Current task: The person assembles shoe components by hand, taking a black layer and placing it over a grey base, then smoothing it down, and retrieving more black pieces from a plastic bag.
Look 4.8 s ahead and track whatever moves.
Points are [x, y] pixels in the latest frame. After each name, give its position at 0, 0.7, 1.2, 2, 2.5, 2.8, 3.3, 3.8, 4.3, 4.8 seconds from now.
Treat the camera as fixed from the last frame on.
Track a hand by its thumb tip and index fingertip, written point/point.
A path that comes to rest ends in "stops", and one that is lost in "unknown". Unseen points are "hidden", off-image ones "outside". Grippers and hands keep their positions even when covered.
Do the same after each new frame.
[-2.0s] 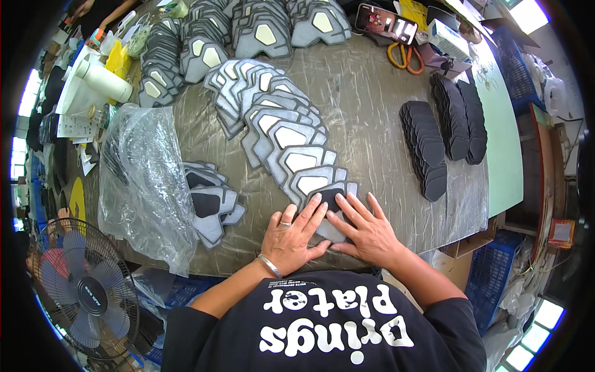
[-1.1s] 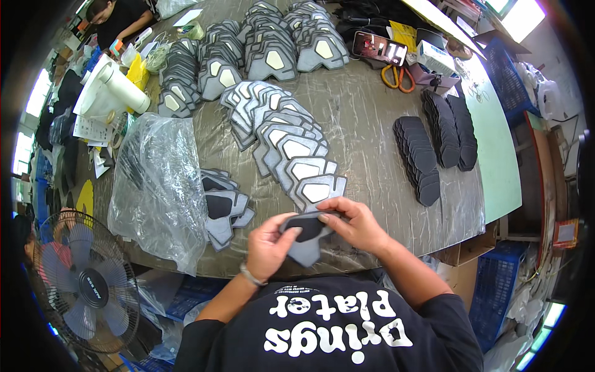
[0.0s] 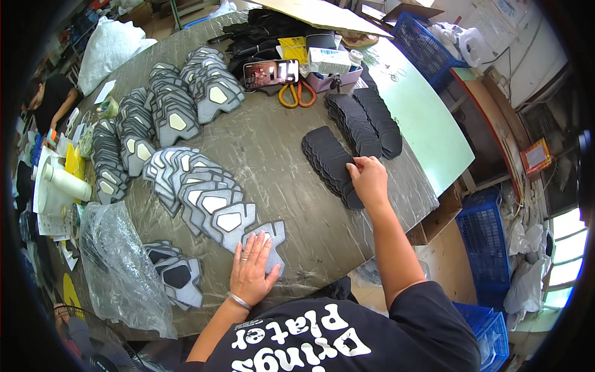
grey shoe base piece: [265, 248] [267, 247] [269, 251] [270, 250] [271, 249] [271, 247] [266, 248] [195, 281] [185, 284] [185, 284]
black layer patch: hidden [297, 217] [259, 243] [262, 242] [264, 241] [262, 238] [259, 238] [188, 276] [180, 280] [180, 280]
right hand: [350, 165]/[355, 160] [313, 214]/[315, 216] [272, 233]/[277, 239] [276, 234]/[282, 239] [277, 235]/[286, 232] [278, 270]/[266, 244] [274, 252]/[269, 227] [301, 193]/[306, 173] [349, 162]/[353, 164] [355, 158]/[357, 157]

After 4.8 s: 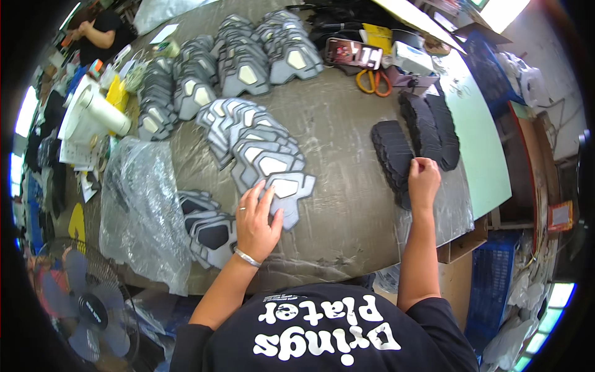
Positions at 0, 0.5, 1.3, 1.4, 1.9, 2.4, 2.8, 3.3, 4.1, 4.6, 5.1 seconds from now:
grey shoe base piece: [286, 193] [284, 195] [315, 234] [315, 232] [315, 231] [318, 230] [316, 231] [316, 231] [227, 244] [219, 246] [219, 246]
grey shoe base piece: [271, 168] [271, 168] [271, 168] [271, 168] [271, 168] [271, 168] [271, 168] [271, 168] [271, 168] [277, 178] [325, 231]
black layer patch: hidden [377, 193] [315, 218] [313, 223] [313, 221] [315, 220] [311, 220] [314, 221] [222, 241] [218, 242] [215, 243]
black layer patch: hidden hidden hidden hidden hidden hidden hidden hidden [412, 156] [380, 192] [357, 210]
left hand: [278, 212]/[272, 187] [283, 204]/[270, 176] [301, 246]/[298, 227] [301, 246]/[298, 229] [302, 247]/[304, 228] [309, 244]/[312, 220] [305, 256]/[306, 227] [312, 238]/[306, 213] [239, 247]/[210, 218] [284, 166]/[257, 134] [326, 259]/[317, 221]
right hand: [415, 160]/[416, 159] [395, 195]/[396, 194] [324, 219]/[335, 213] [323, 221]/[336, 211] [323, 223]/[339, 207] [327, 226]/[339, 211] [321, 257]/[319, 224] [333, 239]/[330, 217] [412, 158]/[414, 159] [394, 191]/[395, 190] [370, 207]/[383, 186]

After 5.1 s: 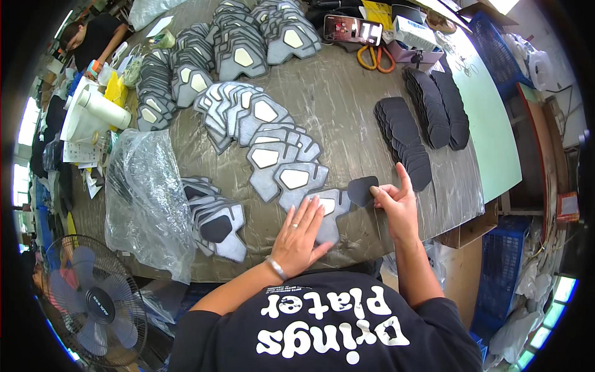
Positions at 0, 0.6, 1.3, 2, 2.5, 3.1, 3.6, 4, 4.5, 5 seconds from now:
grey shoe base piece: [328, 213] [328, 225] [329, 225] [329, 223] [328, 224] [315, 231] [228, 230] stops
grey shoe base piece: [297, 183] [297, 183] [297, 183] [297, 183] [297, 183] [297, 183] [297, 183] [298, 187] [325, 217] [325, 222]
black layer patch: [363, 191] [326, 216] [326, 215] [323, 212] [323, 213] [310, 222] [224, 226] stops
black layer patch: hidden hidden hidden hidden hidden hidden hidden [403, 137] [361, 191] [324, 211]
left hand: [331, 243]/[321, 203] [310, 240]/[308, 220] [307, 239]/[316, 221] [317, 239]/[321, 217] [312, 248]/[316, 223] [306, 233]/[301, 211] [228, 233]/[216, 210] [292, 211]/[284, 185] [323, 231]/[313, 205] [310, 237]/[309, 218]
right hand: [376, 188]/[389, 166] [338, 213]/[353, 191] [338, 215]/[351, 194] [336, 227]/[339, 203] [334, 258]/[329, 222] [322, 229]/[324, 204] [411, 132]/[415, 130] [404, 146]/[406, 144] [374, 186]/[377, 187] [336, 208]/[343, 209]

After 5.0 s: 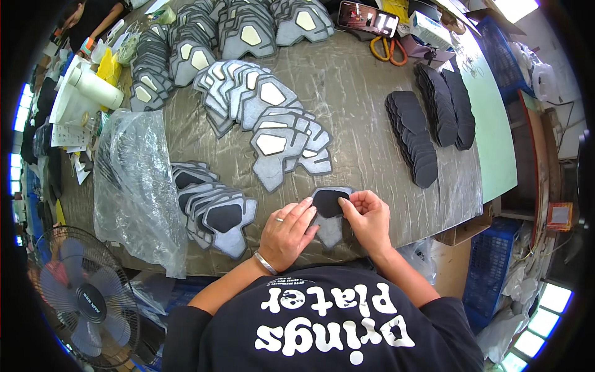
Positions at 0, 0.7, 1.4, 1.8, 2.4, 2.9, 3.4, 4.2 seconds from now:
grey shoe base piece: [330, 214] [333, 213] [334, 214] [338, 212] [296, 227] [225, 227] stops
grey shoe base piece: [316, 161] [316, 161] [316, 161] [316, 161] [311, 153] [322, 191] [326, 199] [326, 199]
grey shoe base piece: [272, 151] [272, 151] [272, 151] [272, 151] [272, 151] [272, 151] [285, 156] [287, 180]
black layer patch: [329, 203] [330, 201] [331, 200] [334, 199] [291, 223] [220, 222] stops
left hand: [313, 228]/[313, 209] [320, 228]/[326, 205] [315, 234]/[322, 205] [315, 232]/[321, 207] [310, 224]/[292, 198] [300, 167]/[266, 123] [300, 163]/[280, 129] [313, 199]/[296, 168]
right hand: [341, 199]/[347, 201] [340, 200]/[348, 203] [331, 249]/[331, 210] [336, 244]/[334, 209] [307, 150]/[314, 138] [348, 172]/[351, 163] [414, 122]/[424, 120] [414, 145]/[412, 145]

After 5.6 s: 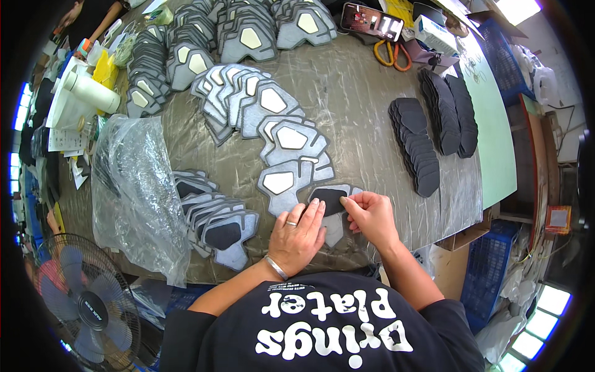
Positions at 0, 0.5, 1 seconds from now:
right hand: [343, 199]/[344, 206] [340, 202]/[351, 202] [332, 245]/[326, 210]

